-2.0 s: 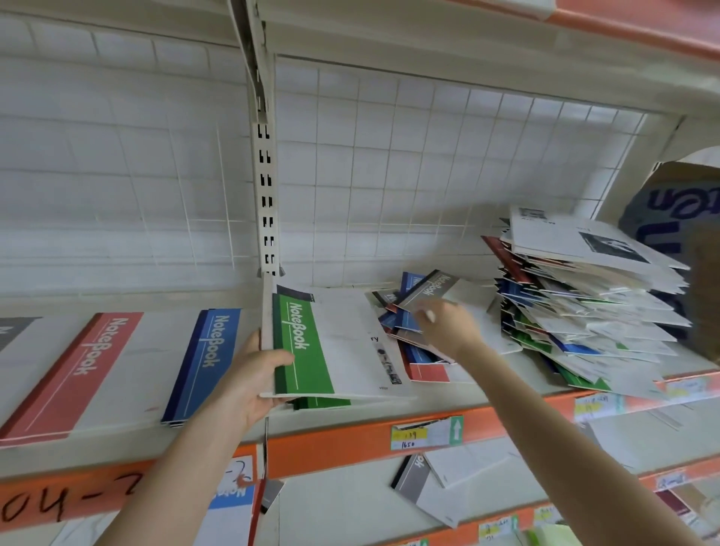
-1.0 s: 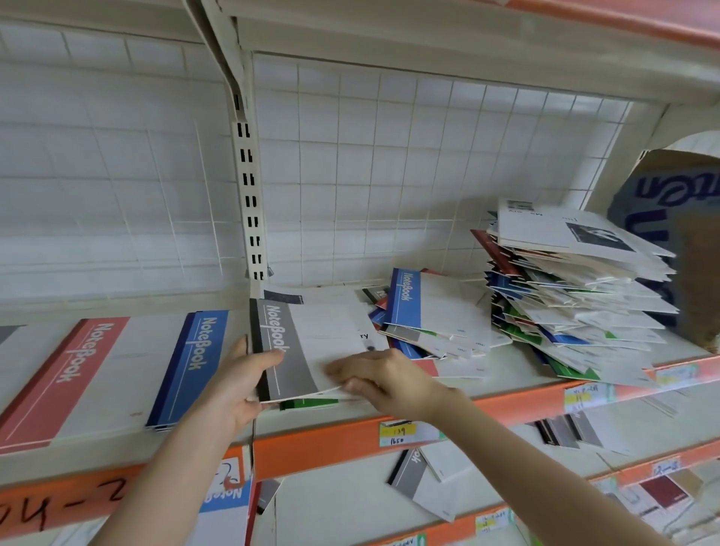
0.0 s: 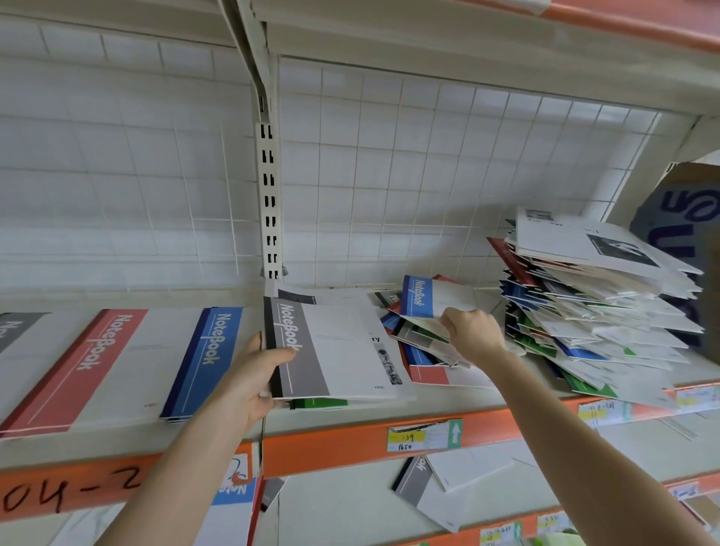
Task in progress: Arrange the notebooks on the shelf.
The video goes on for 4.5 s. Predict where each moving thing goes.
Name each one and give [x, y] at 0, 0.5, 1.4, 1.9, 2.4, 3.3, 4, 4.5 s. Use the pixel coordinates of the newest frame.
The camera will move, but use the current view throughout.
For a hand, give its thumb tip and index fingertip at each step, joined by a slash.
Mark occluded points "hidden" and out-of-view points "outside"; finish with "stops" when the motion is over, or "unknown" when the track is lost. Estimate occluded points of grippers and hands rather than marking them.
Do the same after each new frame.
blue and white notebook: [444, 302] [326, 346] [316, 357] [316, 382] [316, 383] [12, 424] outside outside
red and white notebook: [446, 279] [446, 279] [363, 327] [323, 332] [322, 333] hidden hidden hidden
green and white notebook: hidden [451, 329] [451, 329] [459, 316] [393, 308] outside hidden hidden
white Time Memory notebook: [385, 358] hidden hidden [390, 359] [391, 360] [217, 200] [66, 213] [20, 218]
left hand: [300, 350]/[294, 328] [303, 345]/[293, 325] [299, 328]/[297, 324] [305, 346]/[296, 326] [303, 335]/[296, 324] [127, 336]/[100, 279] outside outside
right hand: [445, 313]/[446, 316] [360, 341]/[354, 341] [409, 364]/[403, 357] [438, 333]/[435, 328] [423, 340]/[408, 327] [199, 298]/[232, 294] outside outside

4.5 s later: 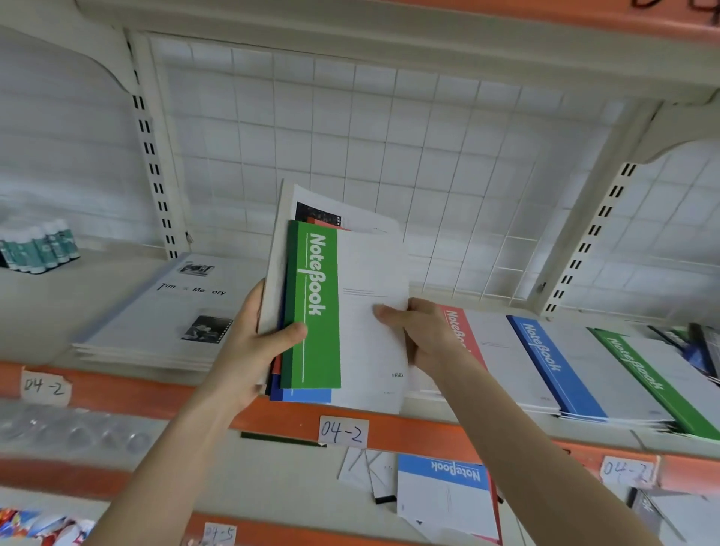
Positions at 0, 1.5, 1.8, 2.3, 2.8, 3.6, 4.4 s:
blue and white notebook: [315, 396] [329, 395] [330, 391] [332, 396] [378, 404] [522, 410] [572, 401]
green and white notebook: [347, 313] [338, 326] [341, 326] [344, 330] [397, 334] [579, 337] [693, 384]
white Time Memory notebook: [321, 214] [223, 316] [217, 315] [201, 306] [204, 298] stops
left hand: [304, 326]/[293, 277] [129, 334]/[124, 323] [273, 365]/[269, 330] [231, 346]/[238, 321] [331, 336]/[326, 327] [516, 339]/[507, 313] [560, 335]/[548, 323]
right hand: [371, 314]/[374, 309] [373, 320]/[379, 305] [377, 319]/[380, 307] [377, 321]/[381, 309] [425, 331]/[424, 317] [566, 345]/[566, 337] outside/[716, 385]

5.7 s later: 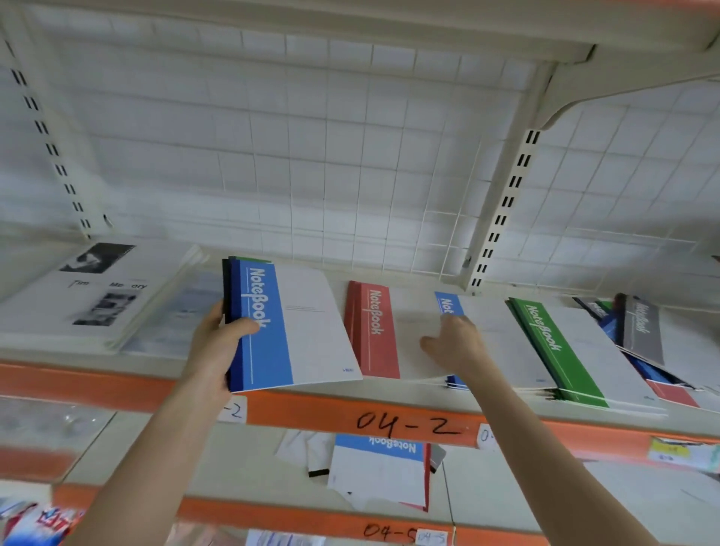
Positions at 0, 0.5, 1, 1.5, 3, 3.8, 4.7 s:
green and white notebook: hidden hidden hidden hidden [357, 314] [535, 329] outside
gray and white notebook: hidden hidden [398, 316] [408, 316] [289, 321] [291, 323] hidden
blue and white notebook: [292, 326] [362, 328] [481, 320] [478, 344] stops
red and white notebook: [396, 331] hidden hidden hidden hidden [379, 331] [379, 331]
left hand: [258, 322]/[255, 300] [330, 324]/[322, 287] [384, 314]/[379, 284] [372, 320]/[381, 290] [261, 320]/[252, 312] [472, 347]/[461, 301] [627, 404]/[609, 387]
right hand: [427, 337]/[438, 332] [402, 323]/[402, 347] [521, 329]/[519, 321] [513, 338]/[520, 337] [409, 314]/[405, 307] [543, 344]/[537, 347] [694, 362]/[681, 349]

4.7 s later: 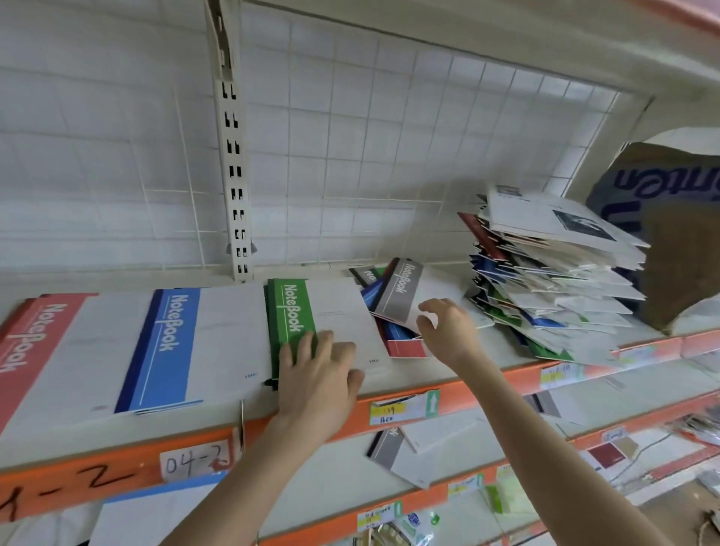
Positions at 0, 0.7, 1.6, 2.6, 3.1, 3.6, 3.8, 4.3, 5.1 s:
green and white notebook: [323, 329] [347, 320] [347, 320] hidden hidden hidden hidden hidden hidden
gray and white notebook: [422, 295] [425, 296] [365, 332] [302, 338] hidden hidden hidden hidden hidden
blue and white notebook: hidden hidden [431, 297] [360, 319] [332, 333] [331, 334] [330, 334] hidden hidden
red and white notebook: hidden hidden [469, 293] [469, 293] [434, 302] [435, 299] [436, 298] [340, 340] [345, 347]
green and white notebook: hidden hidden hidden hidden hidden [426, 324] [426, 324] [428, 296] [334, 296]
left hand: [355, 374]/[349, 358] [356, 372]/[346, 346] [352, 338]/[350, 324] [311, 313]/[324, 323] [309, 333]/[306, 329] [304, 328]/[305, 326] [301, 322]/[303, 322] [302, 329]/[299, 321] [308, 302]/[316, 305]
right hand: [424, 315]/[420, 304] [418, 315]/[418, 312] [425, 325]/[421, 316] [418, 349]/[400, 349] [412, 321]/[418, 322] [454, 322]/[443, 312] [456, 332]/[443, 327] [410, 325]/[404, 304] [371, 327]/[358, 333]

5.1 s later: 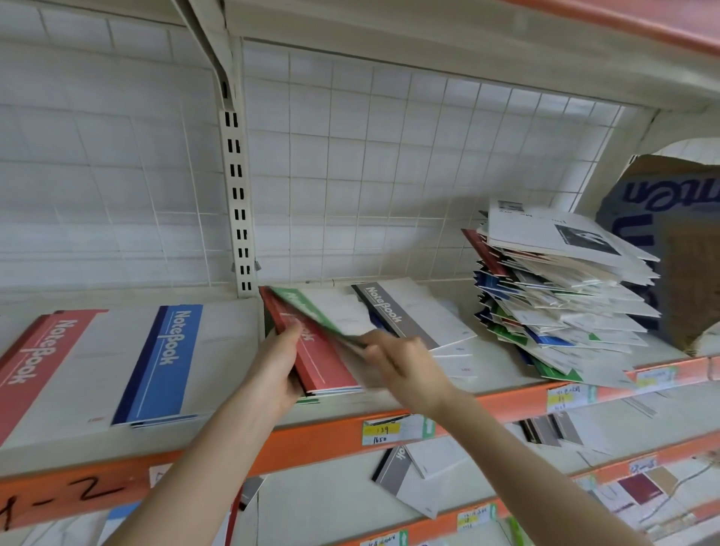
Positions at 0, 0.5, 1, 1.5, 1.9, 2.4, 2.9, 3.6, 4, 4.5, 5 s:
red and white notebook: [318, 360] [305, 367] [288, 364] [313, 365] hidden hidden hidden hidden hidden hidden hidden
green and white notebook: [326, 312] [334, 333] [319, 332] [333, 355] [303, 389] [286, 394] hidden hidden hidden hidden hidden
gray and white notebook: [411, 313] [411, 313] [408, 309] [334, 315] [304, 339] [296, 346] [233, 322] [237, 320] [236, 325] [225, 328] [228, 331]
blue and white notebook: [379, 322] [379, 322] [379, 322] [379, 322] [410, 320] [411, 311] [319, 352] [322, 360] [248, 317] [238, 323] hidden
red and white notebook: [409, 367] [409, 367] [409, 367] [409, 367] [409, 367] [409, 367] [409, 367] [363, 323] [332, 360] [321, 363] [333, 424]
pale blue Want to do notebook: hidden hidden hidden [462, 328] [462, 328] [462, 328] [462, 328] [462, 328] [427, 333] [434, 320] [318, 370]
left hand: [302, 317]/[312, 321] [306, 338]/[304, 326] [292, 335]/[293, 325] [316, 325]/[314, 325] [303, 342]/[301, 338] [292, 345]/[293, 343] [301, 338]/[297, 334] [290, 316]/[296, 326] [301, 341]/[301, 342] [296, 343]/[294, 342] [298, 330]/[304, 339]
right hand: [361, 342]/[350, 349] [385, 332]/[377, 323] [404, 337]/[401, 328] [367, 346]/[351, 341] [403, 346]/[397, 325] [439, 321]/[434, 325] [369, 360]/[362, 350] [410, 341]/[392, 332] [411, 356]/[408, 328] [446, 340]/[449, 340] [354, 377]/[344, 370]

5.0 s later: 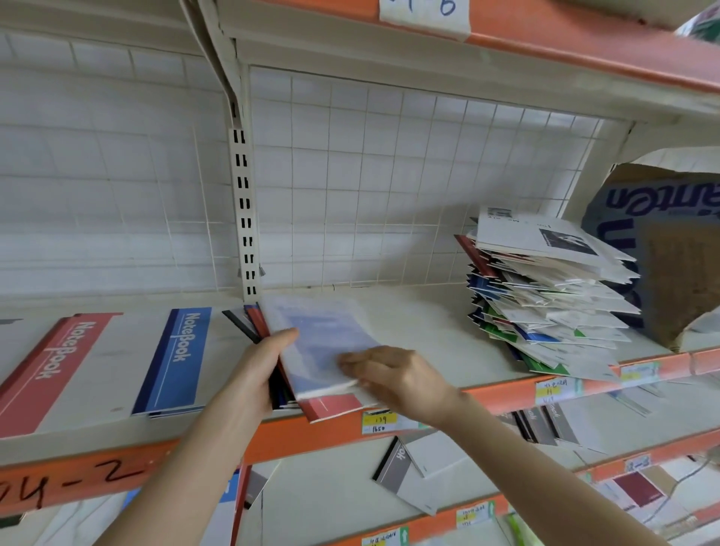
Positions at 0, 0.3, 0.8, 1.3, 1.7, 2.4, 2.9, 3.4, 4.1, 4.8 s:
gray and white notebook: [240, 325] [215, 316] hidden hidden hidden hidden hidden hidden hidden hidden
red and white notebook: [335, 405] [295, 431] [67, 438] hidden hidden outside outside outside outside outside
pale blue Want to do notebook: [323, 343] [303, 344] [163, 347] outside outside outside outside outside outside outside
left hand: [302, 326]/[307, 336] [279, 330]/[285, 334] [195, 367]/[168, 348] [53, 362]/outside outside outside outside outside outside outside
right hand: [353, 367]/[344, 363] [356, 318]/[361, 329] [240, 334]/[242, 324] [112, 342]/[114, 334] [45, 355]/[64, 339] outside outside/[7, 326] outside [3, 336]/[16, 332] [64, 323]/[66, 329]

